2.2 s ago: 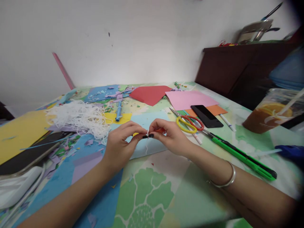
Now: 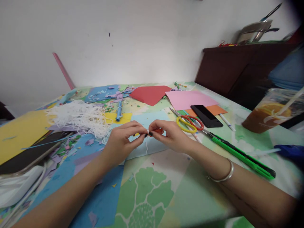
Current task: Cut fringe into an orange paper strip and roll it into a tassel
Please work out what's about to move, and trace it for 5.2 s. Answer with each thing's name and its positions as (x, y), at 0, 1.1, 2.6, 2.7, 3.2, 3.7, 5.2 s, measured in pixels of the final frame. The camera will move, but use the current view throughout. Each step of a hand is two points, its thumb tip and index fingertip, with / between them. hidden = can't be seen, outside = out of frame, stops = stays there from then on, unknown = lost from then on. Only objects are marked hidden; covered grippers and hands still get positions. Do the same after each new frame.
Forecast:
orange fringed paper strip: (157, 132) (157, 133) (158, 131) (158, 131) (157, 132) (157, 131) (149, 136)

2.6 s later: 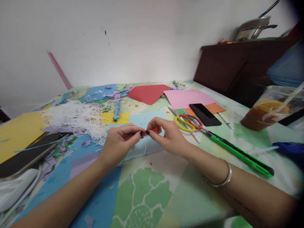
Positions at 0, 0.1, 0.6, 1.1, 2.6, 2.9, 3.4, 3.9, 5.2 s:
orange fringed paper strip: (155, 130) (155, 130) (155, 131) (154, 131) (146, 136) (153, 139) (144, 133) (141, 132) (141, 127)
thin white paper strip: (145, 144) (145, 144) (145, 145) (145, 145) (146, 145) (147, 142) (146, 137) (147, 147) (152, 147)
left hand: (143, 133)/(147, 134) (143, 133)/(148, 134) (145, 134)/(147, 134) (146, 133)/(147, 135) (142, 136)/(146, 137) (142, 137)/(146, 137) (136, 132)/(140, 132) (139, 134)/(144, 131) (144, 133)/(143, 132)
right hand: (151, 132)/(149, 134) (151, 132)/(149, 134) (150, 132)/(149, 133) (150, 132)/(150, 133) (150, 134)/(152, 138) (148, 130)/(151, 130) (152, 130)/(151, 134) (144, 135)/(143, 138) (147, 133)/(144, 136)

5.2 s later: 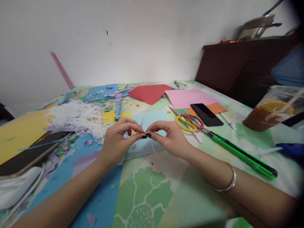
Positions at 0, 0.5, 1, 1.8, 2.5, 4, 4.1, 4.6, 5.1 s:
orange fringed paper strip: (142, 127) (145, 133) (146, 133) (146, 135) (140, 147) (151, 143) (151, 142) (149, 140) (145, 138)
thin white paper strip: (153, 146) (153, 146) (155, 146) (154, 147) (154, 147) (151, 151) (152, 150) (148, 150) (147, 150)
left hand: (145, 133)/(144, 131) (144, 133)/(147, 133) (143, 133)/(146, 134) (146, 135)/(148, 135) (146, 134)/(148, 134) (151, 138)/(152, 141) (151, 139)/(152, 141) (150, 140)/(148, 141) (148, 139)/(147, 139)
right hand: (148, 133)/(145, 136) (149, 133)/(146, 135) (149, 133)/(147, 134) (150, 134)/(150, 135) (149, 134)/(150, 138) (151, 136)/(151, 138) (152, 135)/(151, 137) stops

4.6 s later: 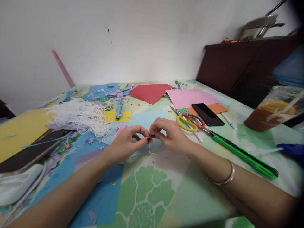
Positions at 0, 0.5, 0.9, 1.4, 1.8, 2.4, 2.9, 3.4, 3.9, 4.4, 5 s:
orange fringed paper strip: (150, 139) (147, 137) (141, 135) (142, 137) (141, 135) (141, 135) (142, 133) (148, 139) (147, 141) (142, 138) (141, 142)
thin white paper strip: (150, 149) (148, 149) (147, 149) (147, 150) (146, 149) (145, 148) (146, 149) (146, 151) (145, 152) (144, 153) (143, 155)
left hand: (151, 139)/(150, 139) (149, 138)/(148, 138) (147, 137)/(147, 139) (148, 140)/(146, 139) (146, 137)/(146, 138) (146, 138)/(147, 138) (148, 135)/(149, 136) (150, 136)/(151, 138) (148, 138)/(148, 140) (148, 143)/(149, 141) (148, 146)/(148, 147)
right hand: (156, 133)/(152, 136) (155, 134)/(153, 137) (153, 136)/(152, 137) (152, 135)/(151, 137) (152, 135)/(149, 137) (152, 135)/(148, 139) (154, 132)/(148, 133) (153, 134)/(150, 137) (153, 136)/(151, 139) (152, 139)/(151, 140) (152, 143)/(150, 146)

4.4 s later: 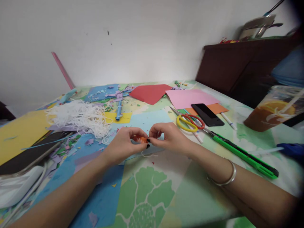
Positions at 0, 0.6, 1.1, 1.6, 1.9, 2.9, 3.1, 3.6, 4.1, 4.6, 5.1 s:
orange fringed paper strip: (142, 139) (140, 143) (142, 145) (142, 144) (141, 142) (143, 140) (143, 139) (143, 137) (140, 136) (134, 132) (142, 128)
thin white paper strip: (143, 154) (143, 156) (142, 156) (141, 155) (142, 154) (143, 153) (143, 153) (149, 147) (148, 135) (149, 131) (151, 131)
left hand: (148, 144)/(149, 141) (148, 147)/(148, 148) (148, 148)/(148, 149) (147, 147)/(148, 149) (148, 143)/(148, 146) (147, 140)/(150, 142) (147, 140)/(149, 142) (148, 139)/(150, 141) (146, 134)/(146, 137) (141, 129)/(144, 130) (145, 126)/(146, 128)
right hand: (152, 139)/(151, 141) (152, 143)/(150, 147) (152, 145)/(149, 150) (152, 145)/(149, 148) (154, 140)/(148, 144) (154, 139)/(150, 140) (154, 139)/(151, 139) (160, 137)/(153, 137) (145, 138)/(149, 136) (158, 135)/(152, 127) (157, 124)/(156, 122)

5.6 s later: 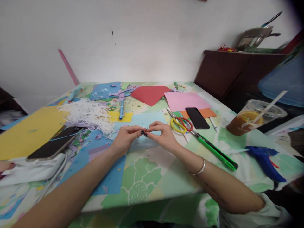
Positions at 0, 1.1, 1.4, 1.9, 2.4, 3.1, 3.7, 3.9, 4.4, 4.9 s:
orange fringed paper strip: (144, 131) (144, 132) (145, 132) (145, 134) (141, 137) (145, 131) (145, 131) (144, 132) (144, 133) (144, 138)

